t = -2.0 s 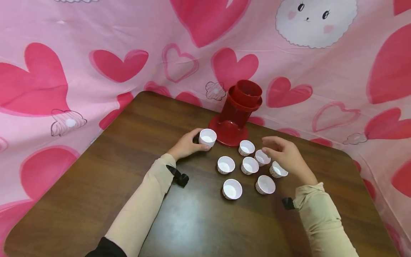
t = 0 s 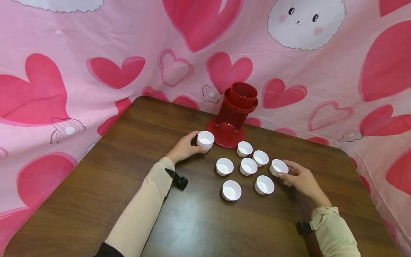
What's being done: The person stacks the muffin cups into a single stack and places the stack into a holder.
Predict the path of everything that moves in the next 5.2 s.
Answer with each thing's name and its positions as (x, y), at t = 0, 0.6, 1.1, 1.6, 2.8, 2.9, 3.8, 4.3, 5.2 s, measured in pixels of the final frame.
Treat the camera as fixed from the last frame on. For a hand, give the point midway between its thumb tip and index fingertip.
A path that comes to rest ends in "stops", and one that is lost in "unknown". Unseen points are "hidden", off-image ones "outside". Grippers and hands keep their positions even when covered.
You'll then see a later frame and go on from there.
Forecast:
white paper muffin cup: (279, 168) (281, 160) (266, 149) (249, 141) (214, 135) (213, 135) (205, 139) stops
right hand: (281, 169) (283, 161) (268, 150) (250, 141) (214, 136) (213, 136) (215, 135) (251, 151) (266, 184)

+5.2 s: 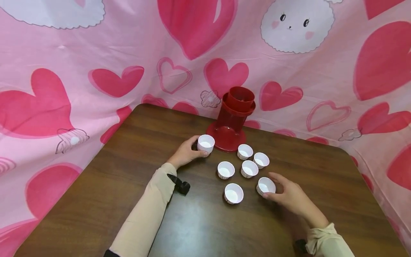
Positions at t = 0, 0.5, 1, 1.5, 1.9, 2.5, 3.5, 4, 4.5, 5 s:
white paper muffin cup: (266, 187) (265, 187) (266, 187) (268, 181) (267, 174) (253, 164) (223, 141) (213, 137) (207, 140) (206, 143)
right hand: (267, 185) (265, 187) (265, 187) (267, 181) (266, 173) (252, 162) (222, 141) (212, 136) (208, 135) (228, 140)

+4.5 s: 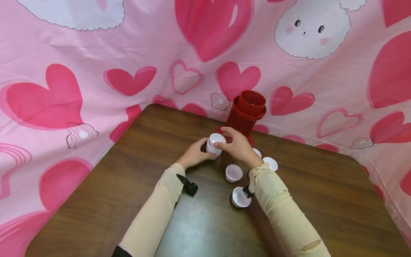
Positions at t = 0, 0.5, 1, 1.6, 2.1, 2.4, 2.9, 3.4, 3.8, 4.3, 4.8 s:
white paper muffin cup: (258, 173) (258, 173) (258, 173) (258, 174) (255, 174) (255, 172) (249, 159) (238, 151) (229, 144) (221, 140) (216, 142)
right hand: (218, 136) (237, 142) (264, 168) (258, 175) (252, 176) (253, 172) (248, 160) (238, 150) (228, 142) (219, 138) (217, 137)

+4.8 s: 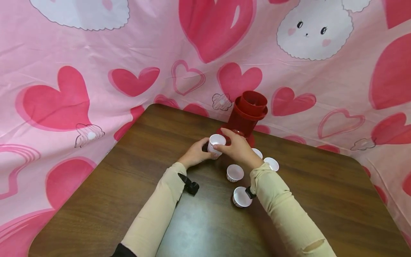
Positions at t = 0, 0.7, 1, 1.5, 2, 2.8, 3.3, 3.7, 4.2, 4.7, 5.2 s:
white paper muffin cup: (271, 165) (271, 165) (271, 165) (272, 166) (267, 163) (253, 149) (233, 140) (226, 140) (217, 140) (217, 143) (217, 144)
right hand: (218, 138) (259, 149) (271, 160) (271, 167) (266, 164) (250, 148) (231, 139) (224, 140) (216, 138) (216, 142) (217, 143)

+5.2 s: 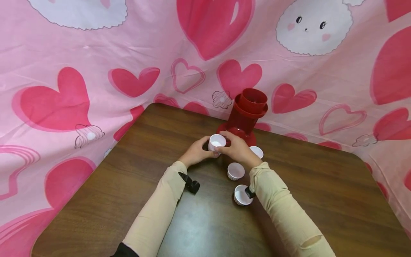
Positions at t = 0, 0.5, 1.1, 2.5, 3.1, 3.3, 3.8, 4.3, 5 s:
white paper muffin cup: (256, 153) (256, 153) (256, 153) (237, 137) (222, 137) (220, 137) (219, 140) stops
white paper muffin cup: (236, 171) (236, 171) (236, 171) (236, 171) (236, 171) (236, 171) (236, 171) (236, 171) (236, 161)
right hand: (218, 141) (245, 139) (266, 150) (236, 137) (220, 136) (219, 136) (218, 142) (233, 164) (235, 159)

